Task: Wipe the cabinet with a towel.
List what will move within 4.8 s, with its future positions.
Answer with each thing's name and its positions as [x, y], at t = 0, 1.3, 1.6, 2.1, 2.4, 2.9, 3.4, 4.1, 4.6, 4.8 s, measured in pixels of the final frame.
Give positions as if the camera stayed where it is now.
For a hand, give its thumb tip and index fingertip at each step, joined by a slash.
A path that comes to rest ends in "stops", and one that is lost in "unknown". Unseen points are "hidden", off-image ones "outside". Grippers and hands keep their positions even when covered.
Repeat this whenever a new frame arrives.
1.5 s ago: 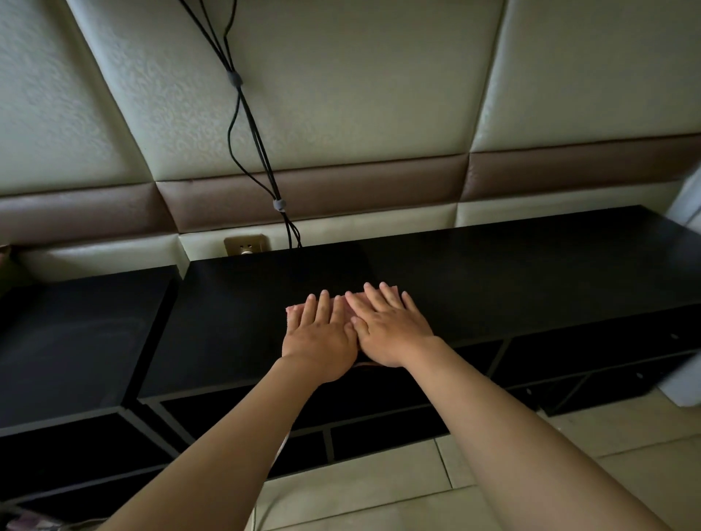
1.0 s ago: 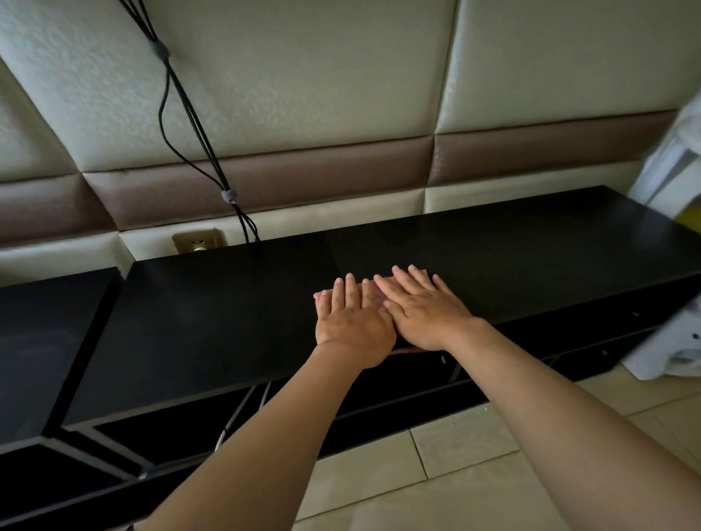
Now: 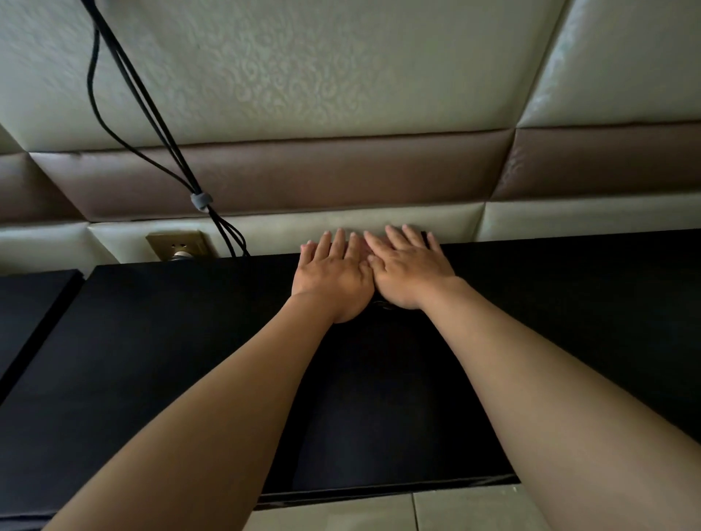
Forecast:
pink towel with black trim: [367, 258] [512, 405] [530, 402] [497, 297] [488, 258] [486, 248] [485, 260] [459, 389] [292, 400] [235, 401]
left hand: [366, 257]/[353, 231] [526, 414]/[491, 351] [542, 409]/[503, 347] [506, 293]/[482, 259] [494, 254]/[475, 228] [492, 246]/[472, 222] [489, 256]/[472, 226] [461, 398]/[445, 341] [278, 416]/[284, 356] [214, 417]/[224, 357]
right hand: [371, 253]/[368, 228] [527, 402]/[510, 348] [549, 398]/[529, 346] [508, 288]/[496, 256] [498, 251]/[488, 225] [496, 242]/[487, 219] [498, 249]/[489, 224] [471, 383]/[465, 336] [293, 395]/[304, 347] [233, 394]/[248, 346]

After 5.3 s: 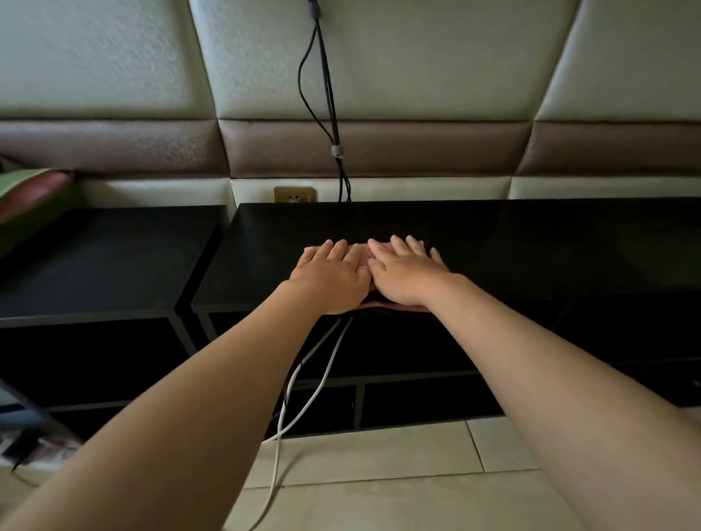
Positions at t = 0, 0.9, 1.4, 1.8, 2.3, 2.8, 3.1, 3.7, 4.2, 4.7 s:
pink towel with black trim: [368, 272] [356, 309] [376, 384] [461, 359] [463, 345] [447, 309] [438, 289] [432, 281] [428, 304] [408, 342]
bunch of white cables: [323, 350] [323, 350] [323, 350] [323, 350] [323, 350] [323, 350] [323, 350] [323, 350] [323, 350] [361, 311]
left hand: [368, 267]/[358, 246] [351, 293]/[340, 288] [363, 373]/[366, 364] [428, 341]/[431, 327] [470, 367]/[463, 336] [450, 320]/[450, 298] [441, 299]/[443, 281] [437, 291]/[435, 271] [429, 315]/[428, 294] [384, 337]/[381, 315]
right hand: [373, 255]/[372, 238] [360, 282]/[374, 275] [381, 380]/[408, 377] [480, 350]/[498, 342] [467, 346]/[471, 324] [450, 308]/[455, 293] [440, 288]/[447, 275] [435, 277]/[441, 271] [432, 305]/[438, 288] [398, 338]/[410, 312]

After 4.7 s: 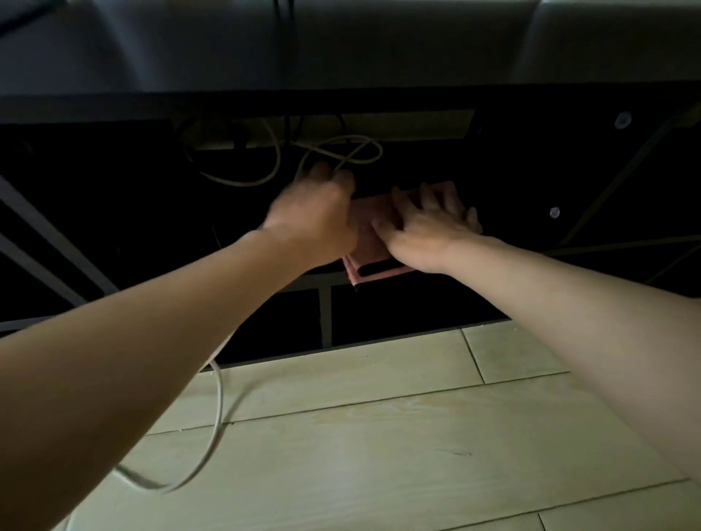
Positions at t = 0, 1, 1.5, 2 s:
pink towel with black trim: [392, 228] [348, 195] [341, 189] [333, 184]
bunch of white cables: [318, 170] [199, 233] [196, 253] [192, 272]
left hand: [357, 216]/[352, 187] [242, 151]/[242, 178] unknown
right hand: [378, 220]/[394, 187] [298, 183]/[331, 163] unknown

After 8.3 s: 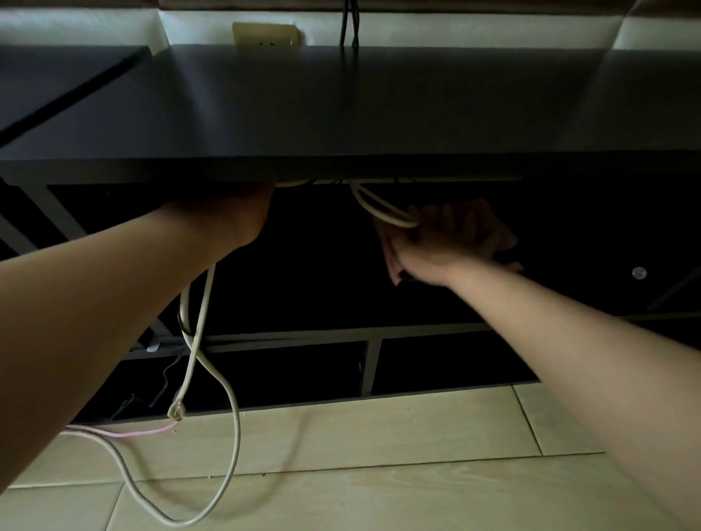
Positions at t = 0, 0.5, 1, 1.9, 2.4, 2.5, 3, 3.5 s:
pink towel with black trim: [444, 235] [342, 297] [523, 275] [536, 280] [503, 300] [486, 311] [385, 367] outside
bunch of white cables: hidden hidden [225, 294] [253, 274] stops
right hand: [391, 222]/[420, 203] [288, 287]/[323, 245] [471, 262]/[498, 232] [477, 349]/[500, 254] [471, 345]/[461, 288] [450, 356]/[438, 297] [376, 470]/[364, 372] outside

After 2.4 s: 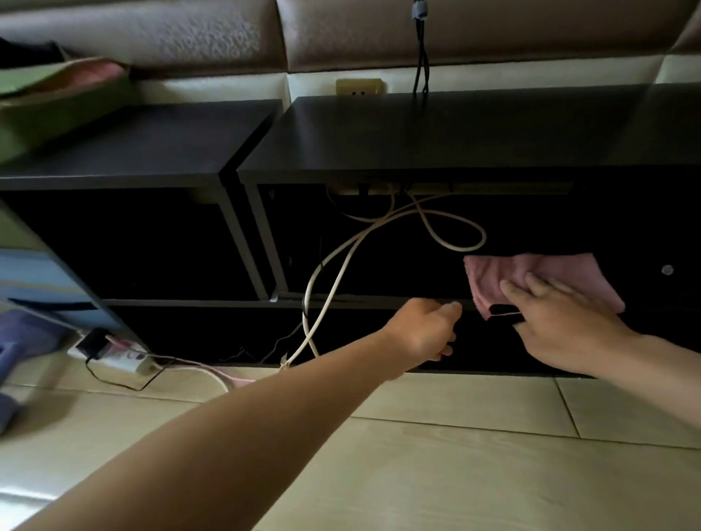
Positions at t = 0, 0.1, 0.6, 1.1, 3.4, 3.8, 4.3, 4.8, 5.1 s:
pink towel with black trim: [537, 282] [521, 287] [439, 317] [432, 441] [379, 341] [378, 385] [375, 387] [539, 427] [559, 440]
left hand: [459, 304]/[455, 324] [459, 296]/[465, 325] [430, 325]/[452, 331] [412, 416]/[429, 418] [404, 333]/[395, 302] [423, 414]/[404, 351] [398, 372]/[403, 333] [522, 385]/[564, 377] [537, 406]/[562, 389]
right hand: [508, 315]/[502, 274] [490, 319]/[482, 278] [431, 375]/[423, 321] [479, 465]/[454, 452] [434, 440]/[429, 427] [474, 447]/[454, 450] [586, 484]/[566, 492] [575, 419]/[566, 408] [600, 427]/[579, 400]

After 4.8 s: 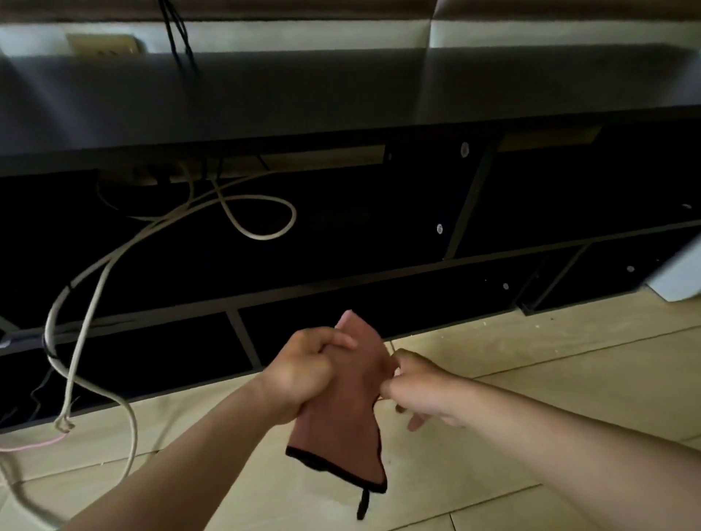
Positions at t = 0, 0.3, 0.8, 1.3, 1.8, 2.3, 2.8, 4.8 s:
pink towel with black trim: [345, 405] [356, 415] [388, 379] [362, 341] [325, 344] [303, 331] [303, 332] hidden
left hand: [328, 367]/[361, 351] [334, 388]/[353, 365] [347, 392]/[356, 380] [316, 340]/[320, 336] [309, 358]/[311, 331] [332, 328]/[321, 301] [325, 316]/[316, 285] unknown
right hand: [379, 386]/[374, 376] [393, 390]/[383, 366] [399, 340]/[397, 333] [375, 300]/[379, 291] [313, 299]/[316, 300] [430, 374]/[426, 360] [361, 379]/[379, 354] unknown

